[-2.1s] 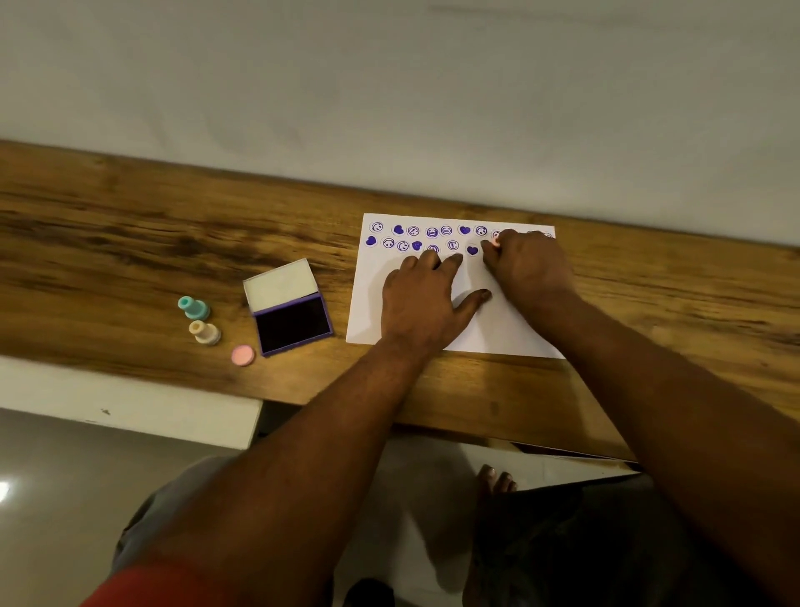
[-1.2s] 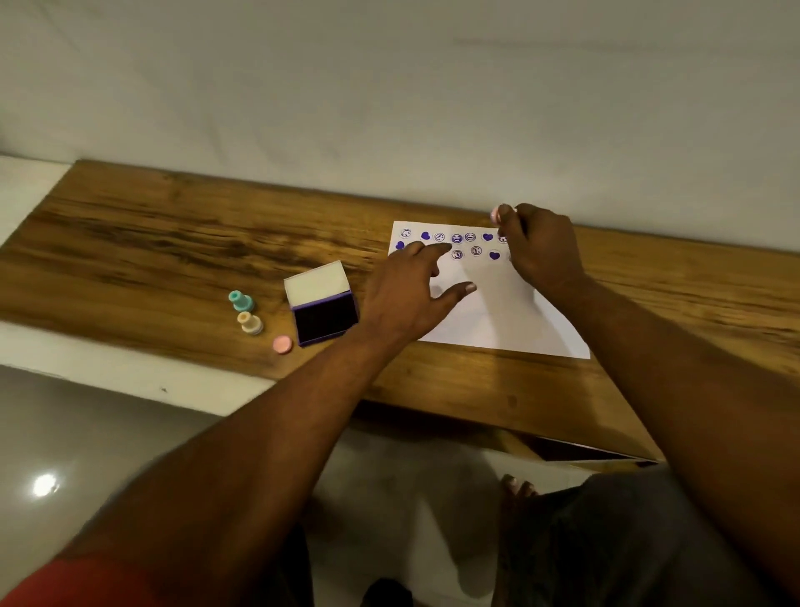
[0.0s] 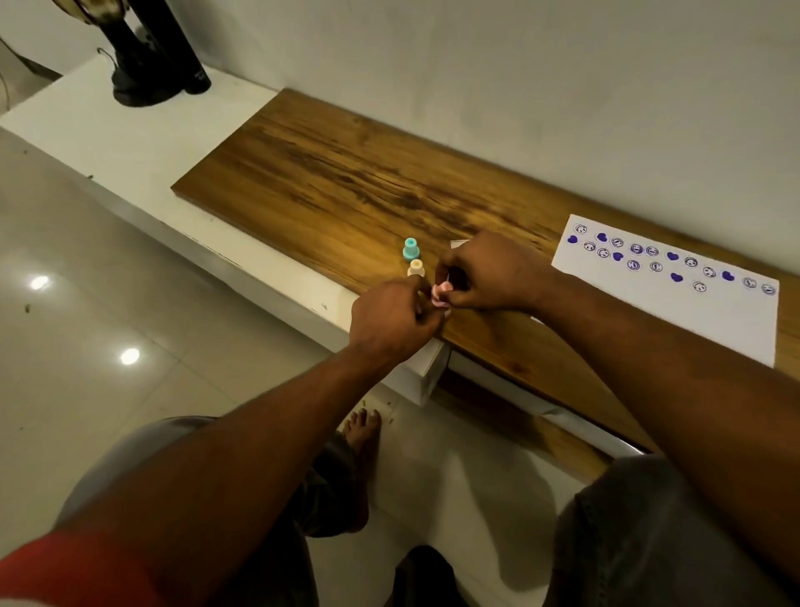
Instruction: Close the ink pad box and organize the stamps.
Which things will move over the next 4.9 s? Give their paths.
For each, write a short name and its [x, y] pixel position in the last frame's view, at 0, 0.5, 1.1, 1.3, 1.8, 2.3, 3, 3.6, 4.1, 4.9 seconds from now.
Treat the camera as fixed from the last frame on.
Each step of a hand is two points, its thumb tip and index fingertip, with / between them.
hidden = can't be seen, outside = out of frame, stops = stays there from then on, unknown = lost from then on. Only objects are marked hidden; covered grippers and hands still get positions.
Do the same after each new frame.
purple ink pad box with white lid: [465, 255] [465, 255] [465, 255] [465, 255] [485, 272] [493, 280] [495, 286] [498, 289] stops
left hand: [449, 305]/[428, 292] [442, 304]/[429, 291] [438, 295]/[421, 282] [438, 295]/[420, 277] [470, 313]/[451, 294] [481, 306]/[455, 293] [482, 302]/[454, 288] [482, 301]/[455, 288] [483, 290]/[455, 291] [467, 288]/[454, 289]
right hand: [440, 296]/[439, 282] [438, 290]/[436, 279] [446, 259]/[458, 240] [482, 254]/[487, 219] [489, 262]/[496, 230] [511, 261]/[505, 253] [503, 302]/[496, 269] [500, 319]/[493, 271] [497, 323]/[490, 279] [489, 317]/[484, 272]

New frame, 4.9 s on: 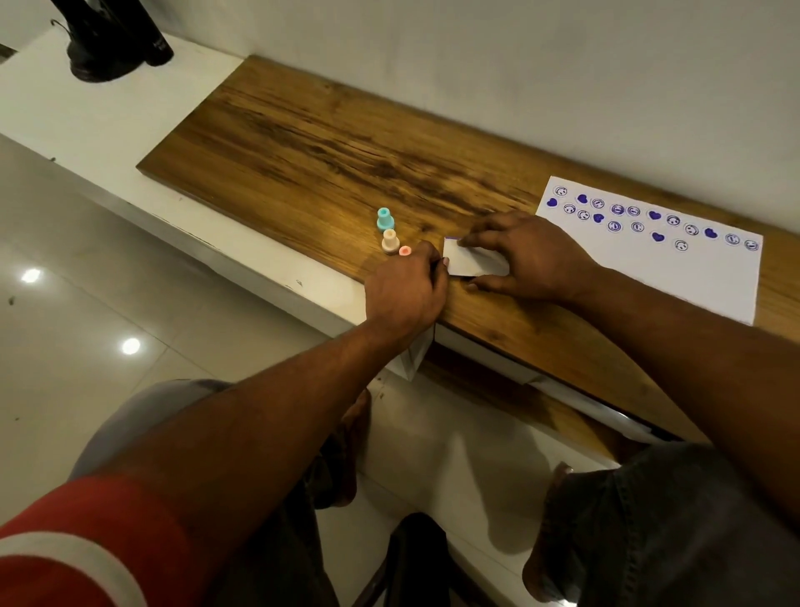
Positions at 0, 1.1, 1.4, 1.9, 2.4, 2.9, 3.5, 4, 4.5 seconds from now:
purple ink pad box with white lid: [476, 259] [482, 250] [472, 239] [492, 197] [506, 175] [507, 174] [505, 173] [489, 162] [489, 162]
left hand: [443, 256]/[431, 260] [459, 258]/[450, 256] [460, 269]/[458, 265] [425, 172]/[427, 175] [403, 184]/[407, 186] [390, 178]/[392, 177] [380, 175]/[382, 176] [370, 172]/[371, 173] [347, 202]/[345, 190]
right hand: [465, 285]/[460, 240] [479, 244]/[510, 216] [456, 261]/[477, 209] [480, 221]/[498, 176] [497, 198]/[515, 154] [497, 198]/[519, 151] [499, 200]/[519, 150] [453, 173]/[458, 140] [394, 211]/[367, 202]

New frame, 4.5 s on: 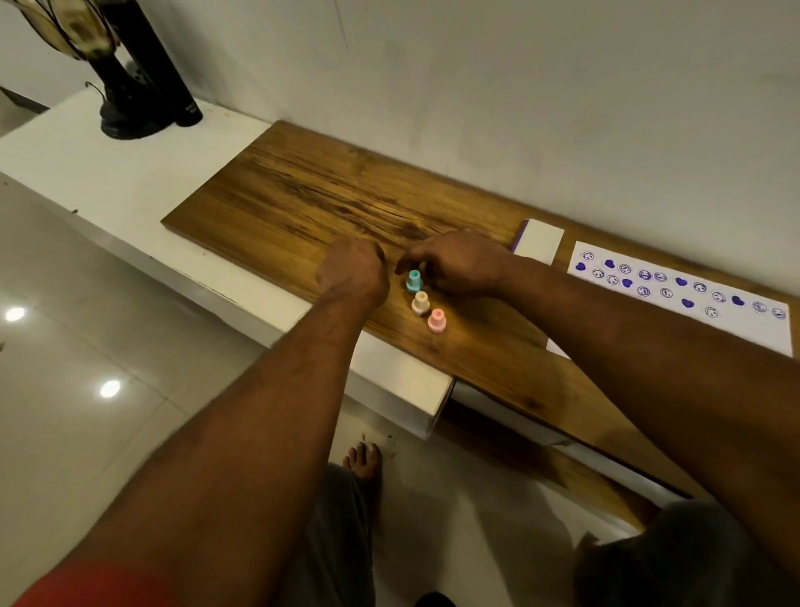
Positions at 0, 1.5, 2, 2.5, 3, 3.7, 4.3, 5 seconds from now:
pink stamp: [436, 320] [436, 320] [436, 320] [436, 320] [436, 320] [436, 320] [448, 290] [491, 243]
cream stamp: [420, 302] [420, 302] [420, 302] [428, 303] [490, 232] [494, 230] stops
left hand: [378, 265]/[375, 254] [385, 270]/[387, 260] [385, 267]/[385, 258] [393, 274]/[388, 266] [398, 283]/[389, 257] stops
right hand: [425, 276]/[398, 266] [436, 282]/[411, 273] [435, 284]/[418, 283] [441, 299]/[412, 293] [487, 236]/[502, 235] [464, 249]/[474, 233] [442, 292]/[445, 278] [484, 246]/[499, 241]

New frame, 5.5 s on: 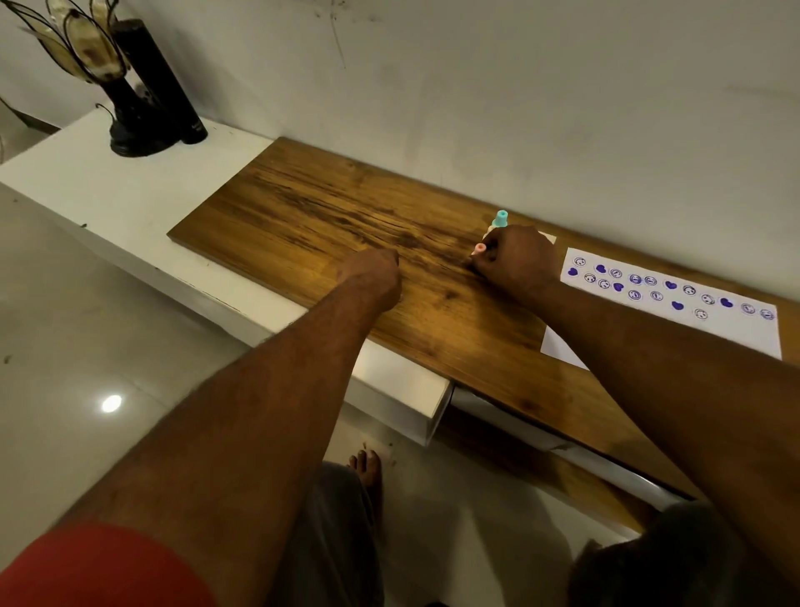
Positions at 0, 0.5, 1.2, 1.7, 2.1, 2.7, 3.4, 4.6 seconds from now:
purple ink pad box with white lid: [541, 244] [528, 249] [520, 252] stops
left hand: [395, 289]/[388, 263] [394, 287]/[387, 262] [396, 291]/[386, 263] [396, 292]/[387, 264] [399, 296]/[386, 263] [395, 284]/[391, 274] [576, 368]/[565, 330] [579, 375]/[569, 324]
right hand: [472, 254]/[486, 251] [499, 266]/[534, 217] [492, 276]/[525, 225] [474, 265]/[531, 198] [467, 262]/[524, 190] [572, 303]/[627, 233] [724, 403]/[761, 354] [738, 376]/[778, 338]

